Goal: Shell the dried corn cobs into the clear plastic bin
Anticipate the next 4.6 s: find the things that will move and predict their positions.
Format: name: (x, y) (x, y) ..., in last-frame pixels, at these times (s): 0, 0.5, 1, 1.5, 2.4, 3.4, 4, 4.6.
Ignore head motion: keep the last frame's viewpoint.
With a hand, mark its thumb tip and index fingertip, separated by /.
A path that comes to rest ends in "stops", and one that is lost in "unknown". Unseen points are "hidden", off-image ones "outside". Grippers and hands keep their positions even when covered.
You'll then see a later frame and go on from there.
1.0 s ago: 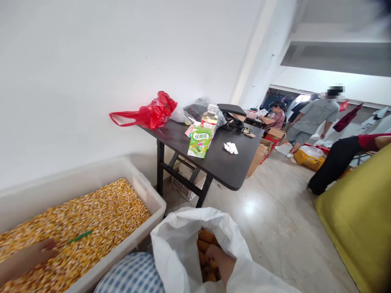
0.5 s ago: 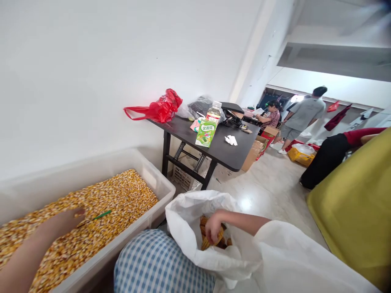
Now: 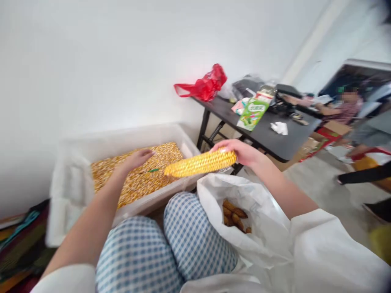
long yellow corn cob: (200, 164) (115, 148) (119, 154) (119, 164) (120, 158) (128, 151) (128, 146) (125, 157)
right hand: (224, 151)/(212, 153) (128, 149)/(123, 141) (135, 167)/(131, 156) (137, 181)/(129, 168) (134, 173)/(126, 167) (138, 160)/(129, 162) (143, 154)/(131, 157) (145, 163)/(135, 168)

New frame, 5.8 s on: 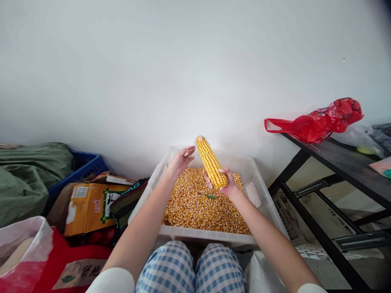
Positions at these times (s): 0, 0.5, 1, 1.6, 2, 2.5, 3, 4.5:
long yellow corn cob: (211, 163) (201, 164) (203, 167) (203, 170) (207, 171) (205, 166) (223, 159) (224, 168)
left hand: (190, 148)/(189, 152) (193, 149)/(190, 159) (189, 145)/(190, 155) (189, 152)/(190, 159) (205, 163)/(197, 169) (190, 149)/(189, 157) (213, 162)/(210, 175) (212, 157)/(210, 170)
right hand: (221, 171)/(209, 172) (206, 182)/(211, 175) (209, 181)/(213, 170) (217, 179)/(213, 166) (218, 176)/(212, 166) (216, 176)/(217, 163) (220, 164)/(218, 162) (230, 160)/(222, 162)

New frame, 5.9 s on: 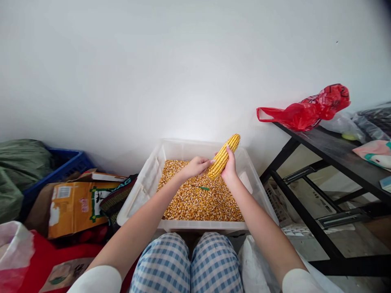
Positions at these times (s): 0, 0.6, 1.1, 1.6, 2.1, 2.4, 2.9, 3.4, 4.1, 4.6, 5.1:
long yellow corn cob: hidden (226, 156) (220, 157) (216, 159) (221, 157) stops
left hand: (215, 163)/(205, 171) (212, 160)/(203, 171) (197, 146)/(194, 159) (203, 151)/(199, 162) (210, 159)/(204, 172) (212, 160)/(204, 170) (206, 154)/(204, 162) (214, 160)/(209, 170) (210, 159)/(204, 168) (208, 165)/(203, 169) (206, 156)/(204, 165)

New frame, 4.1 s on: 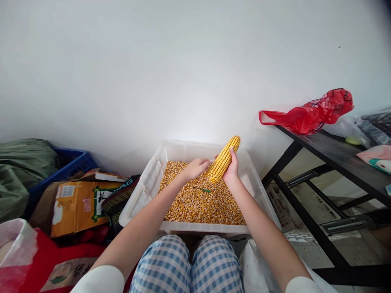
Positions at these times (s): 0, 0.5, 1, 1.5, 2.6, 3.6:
long yellow corn cob: (224, 160) (222, 160) (222, 160) (208, 170) (202, 166) (214, 169)
left hand: (212, 161)/(206, 170) (210, 167)/(206, 171) (208, 158)/(206, 167) (201, 149)/(200, 159) (187, 143)/(187, 152) (195, 157)/(193, 163)
right hand: (232, 150)/(223, 154) (230, 151)/(223, 153) (230, 151)/(222, 154) (215, 155)/(202, 162) (197, 172)/(206, 162) (209, 169)/(203, 159)

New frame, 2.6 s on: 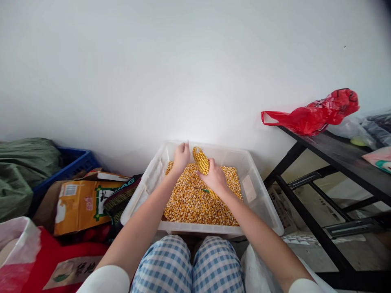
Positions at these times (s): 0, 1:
long yellow corn cob: (204, 167) (215, 169)
left hand: (189, 143)/(189, 153) (197, 157)/(194, 163)
right hand: (199, 172)/(208, 162) (210, 170)/(205, 160)

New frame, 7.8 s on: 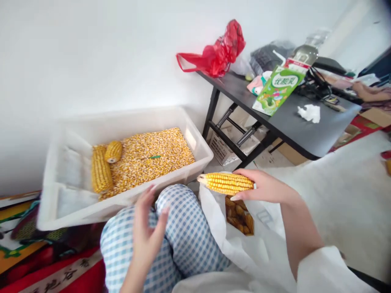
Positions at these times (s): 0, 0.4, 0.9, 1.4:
yellow corn cob with pale tip: (227, 183) (124, 180) (117, 190) (125, 186)
left hand: (171, 209)/(158, 189) (110, 170)/(130, 166) (45, 166)/(70, 186) (85, 164)/(80, 177)
right hand: (238, 199)/(231, 184) (162, 197)/(159, 173) (135, 194)/(144, 184) (135, 183)/(127, 190)

